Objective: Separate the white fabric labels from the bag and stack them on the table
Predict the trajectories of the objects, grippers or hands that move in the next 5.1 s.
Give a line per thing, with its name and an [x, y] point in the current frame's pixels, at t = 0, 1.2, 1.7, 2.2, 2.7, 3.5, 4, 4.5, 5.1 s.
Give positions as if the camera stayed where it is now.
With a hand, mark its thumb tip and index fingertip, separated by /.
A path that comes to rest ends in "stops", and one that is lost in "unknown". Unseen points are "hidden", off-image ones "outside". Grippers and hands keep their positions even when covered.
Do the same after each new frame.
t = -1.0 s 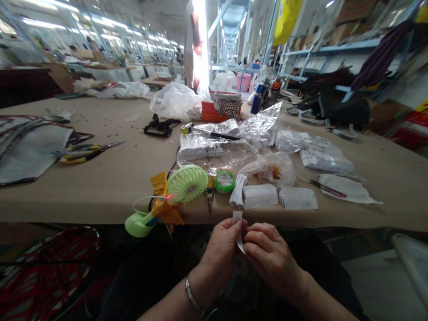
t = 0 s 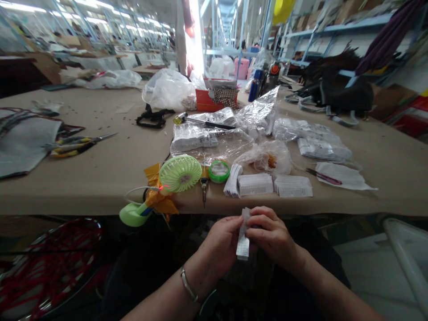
white fabric label: [243, 235] [247, 237] [243, 239] [241, 241] [242, 248] [228, 245] [216, 247] [217, 254] [213, 248]
left hand: [249, 219]/[253, 221] [254, 222]/[257, 225] [252, 224]/[254, 225] [247, 223]/[251, 227] [249, 230]/[255, 237] [235, 226]/[240, 231] [224, 227]/[229, 239] [226, 237]/[232, 243] [222, 230]/[224, 240]
right hand: [252, 233]/[246, 237] [281, 217]/[276, 216] [250, 243]/[243, 246] [256, 239]/[252, 223] [248, 234]/[237, 226] [239, 221]/[236, 209] [219, 224]/[222, 228] [224, 240]/[210, 233] [225, 233]/[217, 220]

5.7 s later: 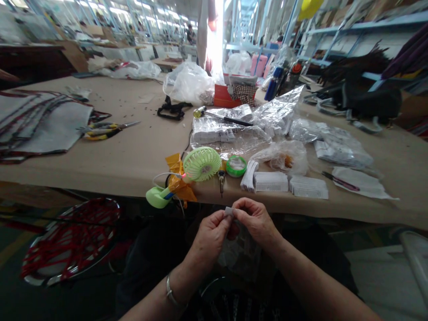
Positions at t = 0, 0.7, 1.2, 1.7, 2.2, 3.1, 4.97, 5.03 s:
white fabric label: [229, 214] [221, 208] [222, 205] [220, 202] [221, 210] hidden hidden hidden
white fabric label: hidden hidden hidden hidden hidden [253, 191] [238, 234] [234, 233]
left hand: [235, 216]/[236, 227] [218, 205]/[221, 210] [218, 202]/[222, 206] [218, 200]/[222, 205] [217, 207]/[220, 211] [235, 216]/[238, 221] [240, 230]/[245, 231] [240, 226]/[244, 228]
right hand: [233, 211]/[235, 215] [224, 204]/[225, 207] [225, 201]/[225, 205] [225, 200]/[224, 203] [228, 212]/[227, 209] [255, 194]/[255, 195] [271, 204]/[269, 203] [272, 202]/[269, 201]

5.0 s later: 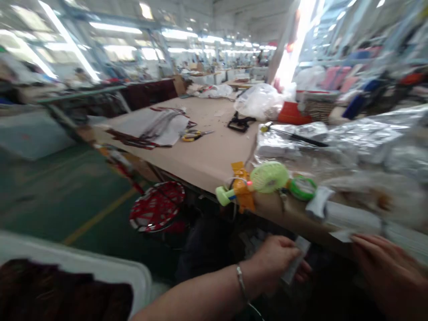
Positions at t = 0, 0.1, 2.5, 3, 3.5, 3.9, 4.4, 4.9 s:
white fabric label: [296, 259] [291, 256] hidden hidden [282, 315] [323, 303] [327, 281] [322, 277]

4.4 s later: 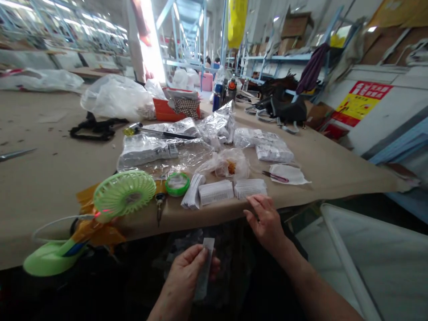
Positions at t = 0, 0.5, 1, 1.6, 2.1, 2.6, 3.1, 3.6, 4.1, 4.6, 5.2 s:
white fabric label: [205, 267] [203, 266] [201, 271] [190, 267] [185, 270] [187, 275] [179, 289] [177, 281] [173, 279] [175, 269] [170, 272]
left hand: [213, 249]/[213, 256] [210, 245]/[211, 253] [210, 247]/[211, 255] [196, 248]/[198, 249] [190, 249]/[193, 252] [192, 251]/[198, 256] [191, 269]/[196, 277] [188, 262]/[191, 270] [186, 257]/[189, 256] [181, 249]/[183, 248] [178, 251]/[180, 258]
right hand: [246, 213]/[244, 200] [251, 205]/[246, 203] [252, 205]/[247, 202] [198, 274]/[190, 280] [193, 278]/[185, 283] [191, 247]/[194, 245] [186, 271]/[175, 258] [187, 257]/[181, 240] [182, 262]/[179, 233] [182, 296]/[180, 245] [178, 298]/[176, 248]

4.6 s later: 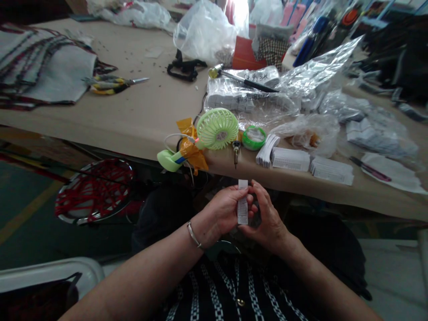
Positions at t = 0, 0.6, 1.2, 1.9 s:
white fabric label: [243, 202] [242, 202] [238, 202] [233, 177]
left hand: [250, 190]/[253, 190] [251, 191]/[252, 196] [251, 190]/[250, 200] [232, 175]/[236, 178]
right hand: [241, 223]/[253, 187] [240, 222]/[253, 187] [247, 182]/[246, 187] [237, 173]/[237, 178]

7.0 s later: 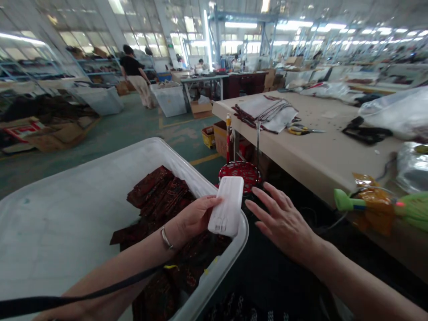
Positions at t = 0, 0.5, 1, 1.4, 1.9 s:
white power bank: [227, 205] [234, 229] [240, 235] [219, 225] [227, 217]
left hand: [224, 201]/[230, 200] [230, 209]/[237, 214] [210, 215]/[226, 226] [187, 195]/[202, 208] [184, 244]/[183, 252]
right hand: [263, 219]/[248, 206] [242, 223]/[223, 204] [234, 224]/[231, 217] [215, 209]/[212, 211] [222, 200]/[222, 201]

